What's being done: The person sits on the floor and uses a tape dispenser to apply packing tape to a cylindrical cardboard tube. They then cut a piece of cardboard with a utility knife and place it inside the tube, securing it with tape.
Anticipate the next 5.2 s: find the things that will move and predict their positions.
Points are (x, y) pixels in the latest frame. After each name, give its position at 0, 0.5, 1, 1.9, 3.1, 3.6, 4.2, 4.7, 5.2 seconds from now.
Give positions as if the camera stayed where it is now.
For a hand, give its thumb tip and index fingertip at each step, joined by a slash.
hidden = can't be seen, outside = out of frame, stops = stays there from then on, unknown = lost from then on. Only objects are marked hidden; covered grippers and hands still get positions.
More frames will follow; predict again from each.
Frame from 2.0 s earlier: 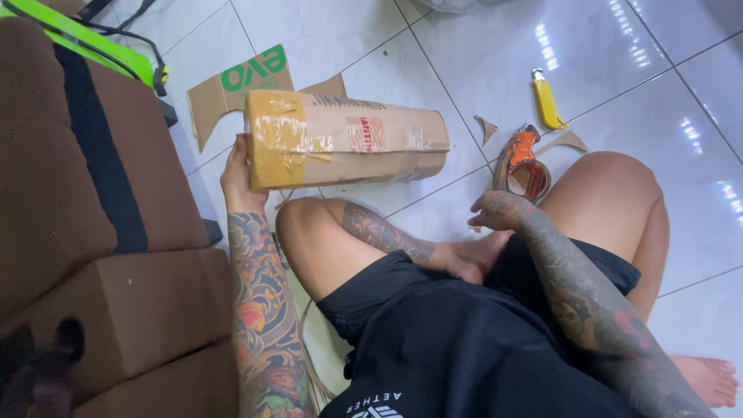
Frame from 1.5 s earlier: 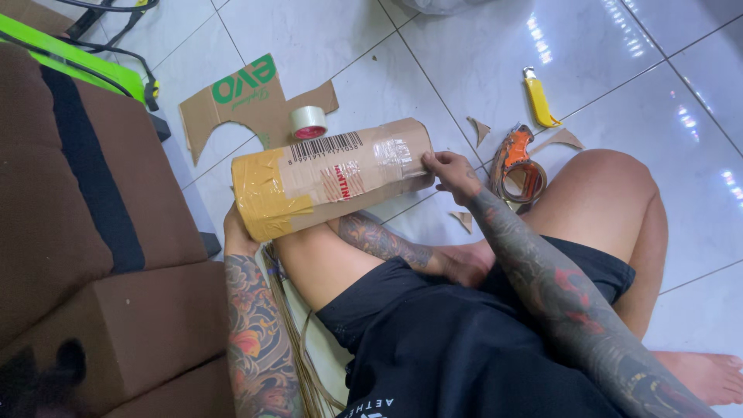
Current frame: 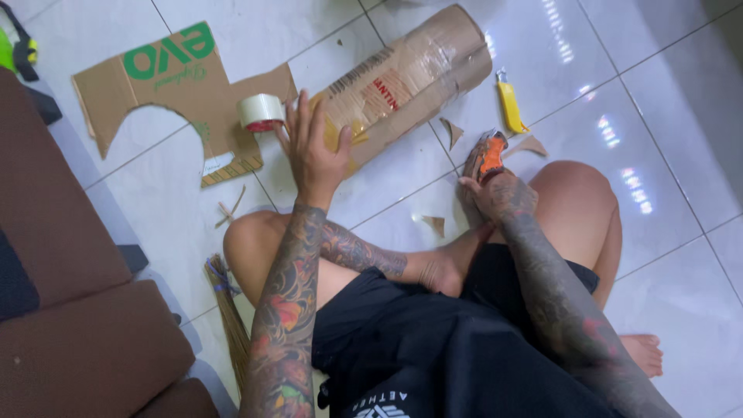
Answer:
taped cardboard tube: (397, 91) (388, 90) (388, 90) (388, 90) (409, 122) (418, 122) (421, 48) (407, 27) (404, 29)
orange tape dispenser: (485, 168) (495, 168) (451, 224) (433, 48) (462, 109) (460, 115) (437, 48) (433, 38) (442, 72)
left hand: (346, 131)/(320, 102) (358, 132)/(351, 109) (424, 193)/(431, 191) outside (416, 119)/(389, 76) (410, 137)/(400, 70) (410, 112)/(384, 29) (419, 96)/(377, 29) (411, 99)/(375, 31)
right hand: (460, 176)/(493, 172) (501, 206)/(497, 190) (476, 265)/(478, 247) (428, 28)/(448, 52) (464, 95)/(478, 114) (460, 118)/(469, 131) (438, 11)/(443, 32) outside/(434, 18) (428, 43)/(435, 77)

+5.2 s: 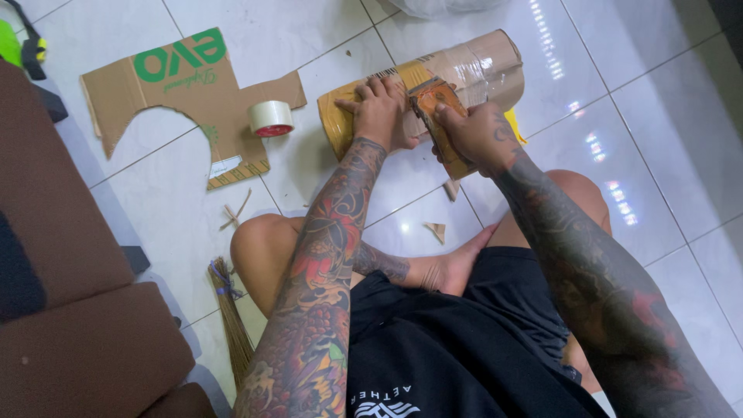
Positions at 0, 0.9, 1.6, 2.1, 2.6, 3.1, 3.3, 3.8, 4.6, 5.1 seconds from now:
taped cardboard tube: (420, 98) (444, 147) (442, 152) (433, 148) (431, 144) (424, 94) (414, 79) (415, 76) (407, 94) (400, 87)
orange tape dispenser: (442, 125) (466, 208) (449, 174) (443, 145) (461, 206) (430, 107) (411, 77) (425, 100) (431, 158) (501, 207)
left hand: (412, 150)/(381, 83) (414, 178)/(381, 146) (442, 228)/(407, 178) (414, 184)/(390, 129) (390, 151)/(380, 120) (398, 142)/(378, 75) (402, 140)/(371, 68) (392, 127)/(367, 59) (386, 134)/(369, 68) (415, 126)/(364, 58)
right hand: (439, 108)/(441, 137) (469, 208)/(470, 226) (448, 163)/(457, 178) (431, 127)/(445, 142) (459, 195)/(464, 215) (423, 81)/(441, 102) (403, 47)/(421, 67) (420, 74)/(431, 90) (426, 140)/(433, 159) (527, 198)/(512, 210)

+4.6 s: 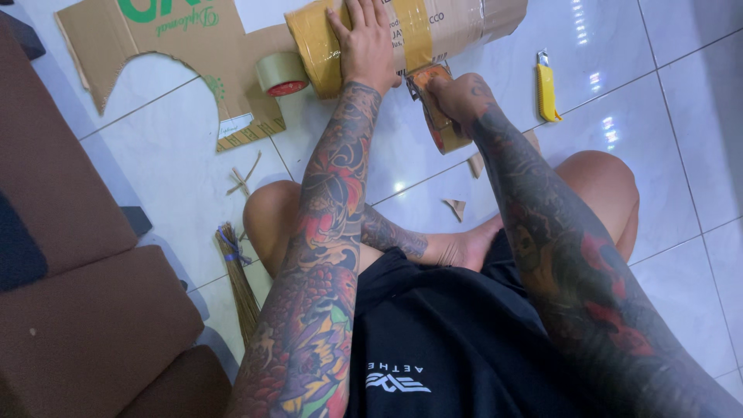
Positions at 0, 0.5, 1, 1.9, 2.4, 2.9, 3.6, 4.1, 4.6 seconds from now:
taped cardboard tube: (409, 29) (397, 18) (434, 15) (458, 113) (464, 118) (535, 136) (479, 234) (525, 282) (505, 263)
orange tape dispenser: (438, 107) (511, 167) (703, 70) (677, 95) (668, 104) stops
left hand: (390, 79)/outside (421, 69)/outside (420, 103)/(413, 20) (424, 181)/(445, 153) (472, 160)/(486, 58) (447, 194)/(459, 92) (419, 233)/(359, 189) (396, 251)/(359, 245) (363, 241)/(353, 214)
right hand: (434, 86)/(440, 109) (541, 157)/(523, 169) (648, 87)/(684, 95) (621, 102)/(657, 110) (496, 128)/(507, 118) (468, 188)/(521, 135) (559, 232)/(581, 142) (501, 285)/(518, 177) (511, 270)/(515, 180)

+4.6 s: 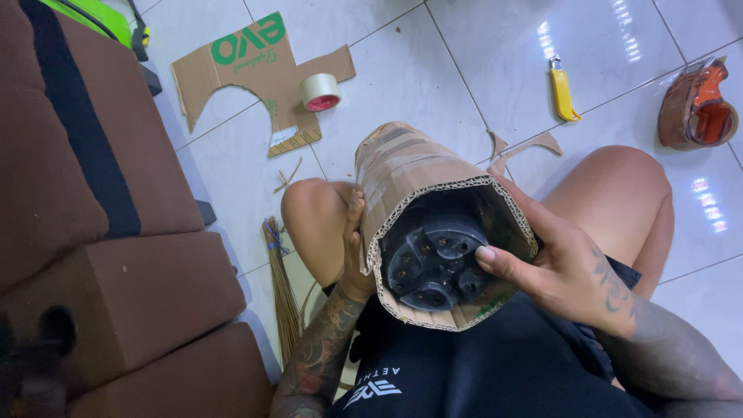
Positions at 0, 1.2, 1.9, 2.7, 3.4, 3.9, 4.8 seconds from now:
taped cardboard tube: (437, 230) (421, 235) (430, 228) (411, 149) (456, 176) (434, 166) (434, 166)
orange tape dispenser: (697, 107) (697, 107) (697, 107) (697, 107) (697, 107) (674, 98) (612, 204)
left hand: (369, 237)/(356, 211) (382, 265)/(368, 249) (407, 263)/(371, 202) (426, 224)/(352, 157) (407, 216)/(362, 128) (445, 156)/(444, 67) (523, 229)/(549, 157)
right hand: (483, 255)/(491, 175) (475, 307)/(475, 202) (498, 248)/(501, 171) (570, 106)/(608, 85) (528, 150)/(498, 147) (644, 102)/(669, 105) (612, 255)/(635, 190)

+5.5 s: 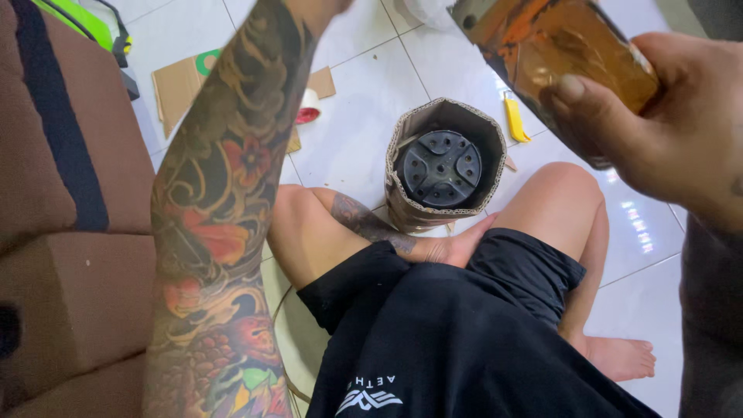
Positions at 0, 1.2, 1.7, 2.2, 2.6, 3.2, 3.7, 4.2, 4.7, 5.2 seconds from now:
taped cardboard tube: (443, 165) (443, 165) (443, 165) (443, 165) (443, 165) (443, 165) (443, 165) (443, 165) (443, 165) (420, 185)
orange tape dispenser: (557, 60) hidden hidden (642, 178) (621, 183) stops
strip of brown packing tape: hidden hidden hidden (531, 63) (545, 83) (499, 151) (423, 210) (415, 220) (415, 222) (408, 240)
right hand: (575, 106)/(602, 118) (512, 195)/(515, 205) (567, 87)/(597, 84) (597, 140)/(631, 139) (623, 138)/(626, 103) (512, 252)/(492, 245) (436, 296)/(424, 277) (412, 298)/(400, 293) (410, 291)/(397, 289) (402, 301)/(393, 298)

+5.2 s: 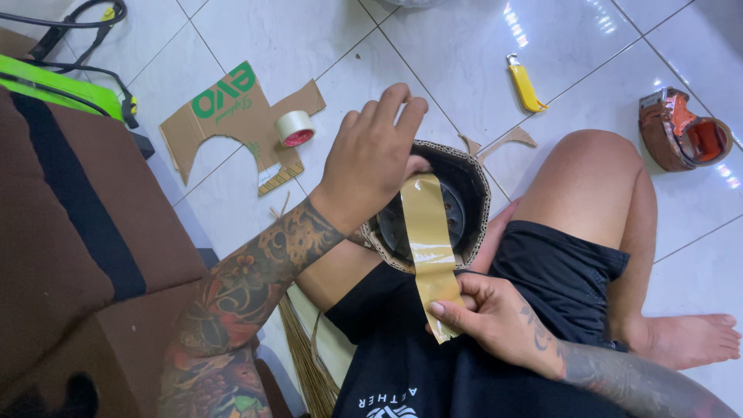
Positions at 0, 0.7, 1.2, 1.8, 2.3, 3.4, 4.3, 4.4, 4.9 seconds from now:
taped cardboard tube: (426, 207) (419, 196) (419, 196) (428, 179) (426, 182) (438, 191) (437, 184) (442, 182) (437, 191)
strip of brown packing tape: (431, 250) (429, 251) (430, 246) (444, 232) (439, 233) (443, 245) (445, 239) (446, 232) (446, 217)
left hand: (429, 156)/(423, 100) (472, 150)/(419, 190) (398, 256)/(400, 152) (421, 250)/(395, 132) (412, 266)/(417, 143) (394, 242)/(470, 144) (399, 240)/(409, 231) (398, 240)/(395, 231) (400, 239)/(426, 178)
right hand: (437, 307)/(429, 303) (436, 310)/(425, 303) (439, 310)/(425, 301) (453, 294)/(446, 286) (453, 293)/(446, 282) (454, 310)/(443, 297) (452, 311)/(442, 297) (450, 296)/(440, 283) (450, 258)/(451, 257)

